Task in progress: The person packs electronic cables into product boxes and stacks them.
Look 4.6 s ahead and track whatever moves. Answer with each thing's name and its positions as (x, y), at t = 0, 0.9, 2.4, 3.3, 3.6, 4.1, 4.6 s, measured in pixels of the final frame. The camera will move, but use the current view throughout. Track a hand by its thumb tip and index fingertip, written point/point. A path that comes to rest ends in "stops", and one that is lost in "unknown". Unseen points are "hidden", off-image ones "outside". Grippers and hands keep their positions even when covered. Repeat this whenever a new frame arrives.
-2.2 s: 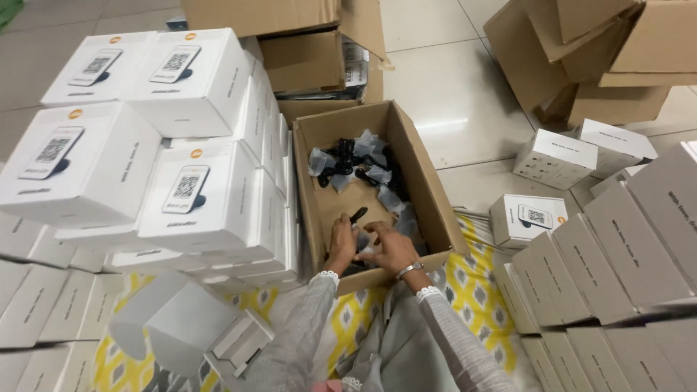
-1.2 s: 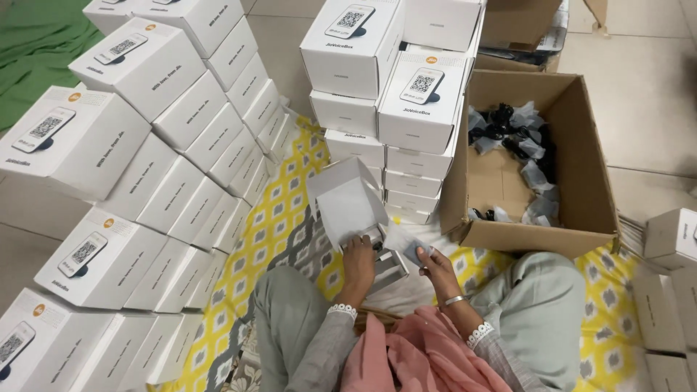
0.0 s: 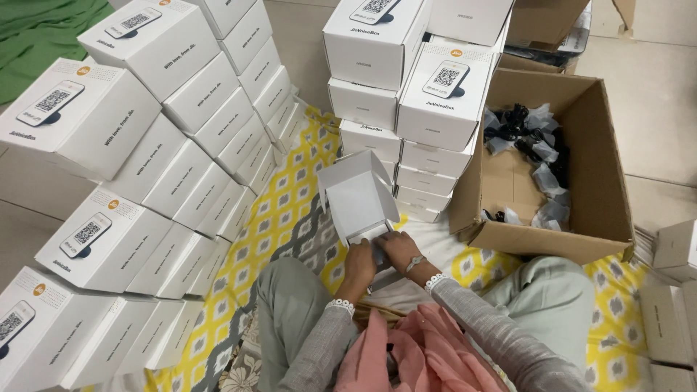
white JioVoiceBox product box: (372, 240) (372, 241) (373, 239) (374, 242) (383, 248) stops
left hand: (371, 254)/(367, 248) (368, 260)/(365, 247) (368, 264)/(366, 247) (327, 226)/(333, 218) (329, 239)/(337, 230) (335, 240)/(340, 232) (337, 239)/(340, 232)
right hand: (384, 253)/(375, 239) (385, 251)/(378, 237) (391, 254)/(387, 236) (413, 241)/(412, 229) (419, 240)/(422, 226) (410, 239)/(406, 229) (409, 242)/(404, 235)

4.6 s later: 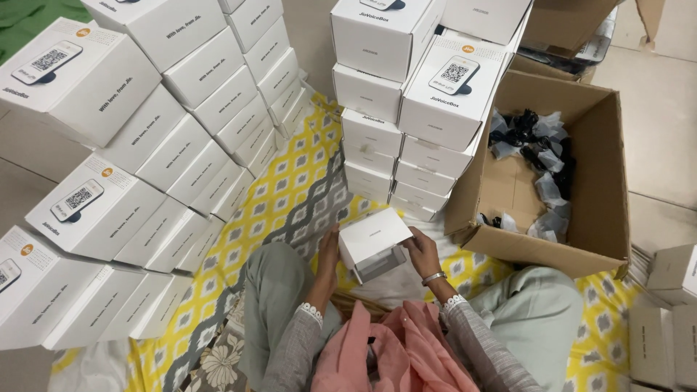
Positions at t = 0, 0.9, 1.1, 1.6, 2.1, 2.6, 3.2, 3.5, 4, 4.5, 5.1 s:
white JioVoiceBox product box: (375, 246) (379, 259) (377, 262) (388, 225) (388, 223) (387, 224) (461, 177) (540, 64) outside outside outside
white JioVoiceBox product box: (384, 33) (384, 33) (384, 33) (384, 33) (384, 33) (384, 33) (384, 33) (384, 33) outside outside outside
white JioVoiceBox product box: (485, 17) (485, 17) (485, 17) (485, 17) (485, 17) (485, 17) (485, 17) (485, 17) (485, 17) outside outside
left hand: (333, 231)/(336, 224) (362, 259)/(332, 249) (365, 257)/(356, 254) (363, 210)/(359, 210) (352, 196)/(361, 205) (370, 221)/(359, 215) (409, 241)/(399, 178) (443, 141)/(433, 69) (442, 90)/(434, 7) (454, 49)/outside (455, 32)/outside
right hand: (405, 240)/(401, 232) (437, 249)/(425, 247) (407, 266)/(405, 256) (427, 222)/(417, 221) (424, 207)/(418, 213) (402, 224)/(421, 212) (427, 253)/(490, 210) (460, 137)/(523, 104) (462, 77)/(505, 37) (475, 37)/outside (476, 20)/outside

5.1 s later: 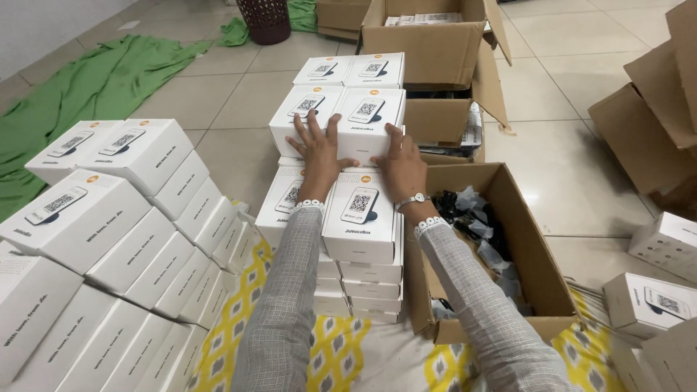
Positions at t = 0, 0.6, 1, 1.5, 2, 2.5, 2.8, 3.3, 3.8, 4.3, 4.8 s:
white JioVoiceBox product box: (369, 123) (370, 126) (332, 247) stops
white JioVoiceBox product box: outside outside outside outside outside outside (337, 391) outside outside outside outside
white JioVoiceBox product box: (305, 118) (306, 117) (292, 153) stops
white JioVoiceBox product box: (376, 72) (376, 74) (372, 87) (372, 87) (372, 87) (372, 87) (372, 87) hidden hidden hidden hidden
left hand: (360, 169)/(340, 118) (353, 166)/(337, 117) (318, 176)/(298, 132) (49, 363)/(32, 354) outside outside (304, 385)/(322, 383) outside outside/(315, 386) outside outside
right hand: (373, 160)/(390, 126) (373, 162)/(391, 121) (338, 194)/(351, 138) (134, 367)/(128, 324) outside (253, 383)/(241, 391) (341, 389)/(348, 377) outside outside outside/(341, 385) outside

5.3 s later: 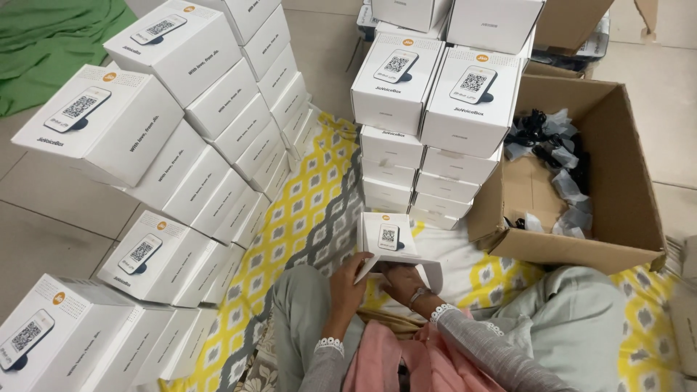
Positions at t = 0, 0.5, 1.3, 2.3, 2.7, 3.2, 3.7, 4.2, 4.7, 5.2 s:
white JioVoiceBox product box: (392, 248) (379, 243) (378, 246) (373, 247) (370, 245) (369, 241) (368, 231) (378, 234) stops
left hand: (365, 273)/(370, 254) (342, 219)/(345, 218) (346, 215)/(348, 225) (341, 230)/(309, 212) (337, 221)/(319, 211) (313, 227)/(303, 217) (409, 220)/(408, 208) (537, 205)/(543, 194) (508, 218)/(500, 220) (525, 194)/(522, 192)
right hand: (381, 289)/(377, 267) (389, 291)/(390, 273) (368, 282)/(370, 266) (386, 262)/(357, 236) (386, 279)/(378, 277) (389, 279)/(378, 279) (412, 279)/(408, 270) (535, 218)/(545, 194) (533, 208)/(551, 189) (545, 206)/(558, 192)

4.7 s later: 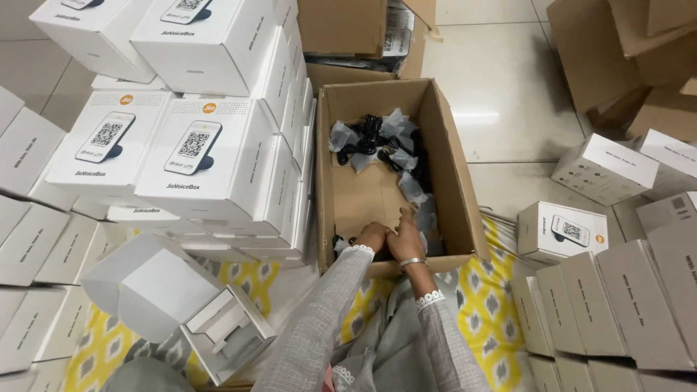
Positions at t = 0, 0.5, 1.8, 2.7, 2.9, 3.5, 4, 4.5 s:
white JioVoiceBox product box: (202, 321) (202, 321) (202, 321) (202, 321) (202, 321) (202, 321) (202, 321) (217, 301)
coiled black cable: hidden (376, 252) (231, 335) (237, 319) (237, 319) (237, 319) (237, 319) hidden
plastic-wrapped power adapter: hidden hidden hidden hidden hidden (387, 217) (331, 268) (265, 309)
left hand: (388, 231)/(383, 233) (385, 213)/(381, 212) (230, 340)/(227, 329) (373, 224)/(382, 220) (395, 223)/(391, 208) (389, 217)/(389, 205) (333, 283)/(332, 243) (234, 323)/(209, 298)
right hand: (388, 231)/(403, 206) (398, 228)/(409, 209) (246, 330)/(234, 322) (403, 230)/(407, 219) (396, 225)/(405, 211) (392, 215)/(400, 207) (377, 236)/(378, 226) (272, 298)/(271, 292)

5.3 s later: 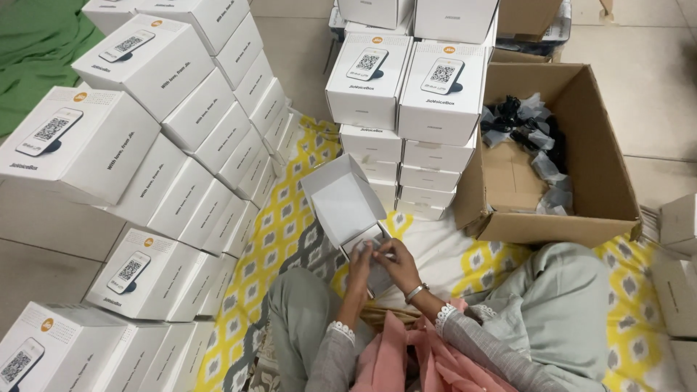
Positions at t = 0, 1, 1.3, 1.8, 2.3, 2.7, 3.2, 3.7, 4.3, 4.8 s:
left hand: (370, 243)/(367, 243) (365, 263)/(351, 246) (361, 265)/(351, 246) (357, 269)/(350, 245) (362, 263)/(355, 241) (364, 262)/(352, 243) (358, 262)/(333, 239) (368, 269)/(339, 233) (359, 260)/(344, 231) (358, 267)/(342, 234)
right hand: (378, 256)/(382, 252) (376, 265)/(371, 250) (378, 265)/(370, 252) (377, 263)/(370, 251) (375, 254)/(372, 249) (378, 258)/(369, 237) (378, 258)/(361, 242) stops

